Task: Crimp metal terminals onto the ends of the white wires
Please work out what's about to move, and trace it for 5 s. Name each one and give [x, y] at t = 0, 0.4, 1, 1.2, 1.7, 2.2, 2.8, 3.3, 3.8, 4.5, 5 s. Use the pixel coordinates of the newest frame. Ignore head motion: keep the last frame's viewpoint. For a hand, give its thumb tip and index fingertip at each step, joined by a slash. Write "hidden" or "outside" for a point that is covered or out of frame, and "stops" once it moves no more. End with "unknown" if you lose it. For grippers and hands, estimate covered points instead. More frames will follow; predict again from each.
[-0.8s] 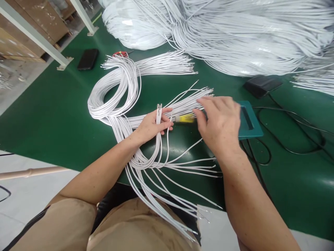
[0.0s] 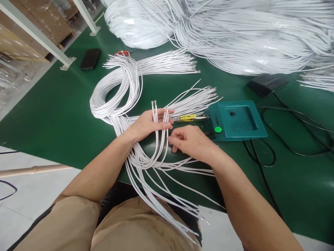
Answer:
left hand: [172, 125]/[174, 112] [178, 131]/[175, 111] [179, 128]/[176, 107] [179, 127]/[177, 107] [176, 124]/[176, 115] [175, 122]/[175, 116] [178, 122]/[175, 114] [178, 123]/[175, 116] [175, 123]/[173, 116] [173, 132]/[177, 112] [177, 128]/[163, 124]
right hand: [172, 138]/[175, 148] [169, 120]/[176, 124] [177, 110]/[181, 125] [176, 111]/[188, 129] [173, 118]/[172, 120] [176, 120]/[175, 126] [197, 118]/[193, 122] [200, 113]/[198, 110] [176, 123]/[176, 126] [170, 120]/[173, 128] [182, 114]/[183, 124]

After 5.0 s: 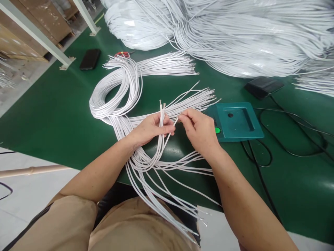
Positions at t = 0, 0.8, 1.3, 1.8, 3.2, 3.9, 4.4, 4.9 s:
left hand: [177, 128]/[163, 125] [177, 126]/[164, 123] [179, 131]/[166, 127] [176, 126]/[176, 108] [176, 127]/[175, 116] [172, 124]/[174, 117] [173, 127]/[170, 112] [176, 128]/[167, 123]
right hand: [182, 115]/[182, 124] [177, 115]/[180, 123] [177, 112]/[178, 126] [176, 116]/[175, 120] [207, 108]/[208, 102] [161, 140]/[163, 143] [173, 126]/[170, 121] [184, 109]/[182, 119]

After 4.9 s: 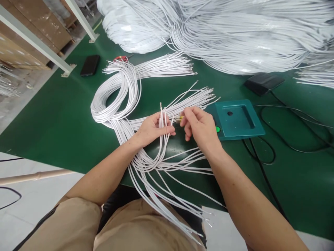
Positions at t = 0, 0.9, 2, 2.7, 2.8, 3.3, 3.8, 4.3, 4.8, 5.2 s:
left hand: [176, 129]/[167, 124] [179, 132]/[165, 128] [177, 123]/[174, 115] [175, 127]/[175, 117] [176, 126]/[176, 117] [174, 124]/[173, 116] [176, 126]/[177, 122] [179, 134]/[171, 129] [178, 131]/[165, 128] [179, 126]/[162, 126]
right hand: [182, 110]/[181, 119] [174, 114]/[175, 127] [186, 116]/[184, 117] [195, 117]/[191, 121] [195, 115]/[193, 113] [183, 118]/[181, 118] [174, 128]/[178, 138] [180, 121]/[178, 119] [177, 117]/[180, 122] [176, 119]/[183, 127]

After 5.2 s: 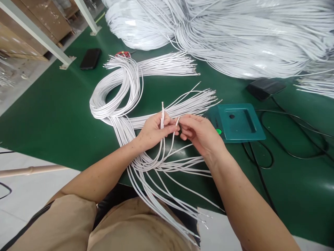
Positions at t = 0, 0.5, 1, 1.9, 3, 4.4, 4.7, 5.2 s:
left hand: [180, 127]/[163, 125] [180, 128]/[168, 126] [178, 126]/[179, 117] [179, 125]/[176, 115] [177, 123]/[173, 119] [179, 130]/[178, 115] stops
right hand: [179, 119]/[185, 128] [179, 113]/[181, 126] [177, 116]/[176, 122] [197, 121]/[192, 124] [165, 138]/[166, 143] [183, 108]/[181, 117] [174, 119]/[178, 126] [177, 118]/[178, 122]

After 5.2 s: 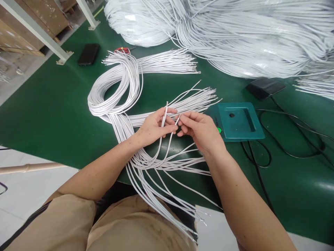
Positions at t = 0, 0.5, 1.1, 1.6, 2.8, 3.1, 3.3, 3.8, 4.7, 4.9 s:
left hand: [180, 128]/[177, 113] [180, 126]/[177, 111] [178, 124]/[177, 106] [176, 126]/[180, 116] [179, 125]/[179, 113] [178, 126]/[178, 112] [179, 127]/[180, 111] [178, 126]/[181, 115] [179, 126]/[178, 113] [178, 125]/[178, 113]
right hand: [177, 116]/[178, 121] [183, 112]/[181, 119] [181, 110]/[182, 121] [178, 121]/[182, 123] [197, 119]/[192, 119] [194, 115]/[187, 110] [188, 113]/[182, 113] [186, 115]/[182, 120] [197, 119]/[191, 121] [199, 118]/[192, 122]

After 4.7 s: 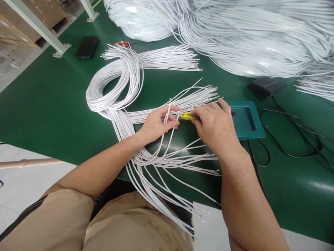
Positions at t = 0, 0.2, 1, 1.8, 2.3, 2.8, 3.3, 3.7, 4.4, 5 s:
left hand: [180, 123]/[180, 111] [179, 123]/[179, 111] [177, 121]/[175, 107] [171, 124]/[176, 105] [174, 136]/[176, 95] [180, 121]/[170, 118] [183, 125]/[166, 123] [178, 121]/[175, 109] [178, 121]/[181, 109] [179, 120]/[180, 110]
right hand: [198, 116]/[192, 119] [200, 115]/[193, 120] [206, 106]/[207, 100] [171, 146]/[171, 155] [168, 120]/[171, 128] [182, 110]/[182, 115] [181, 108]/[185, 123] [185, 104]/[183, 119] [179, 113]/[177, 118] [197, 116]/[194, 116]

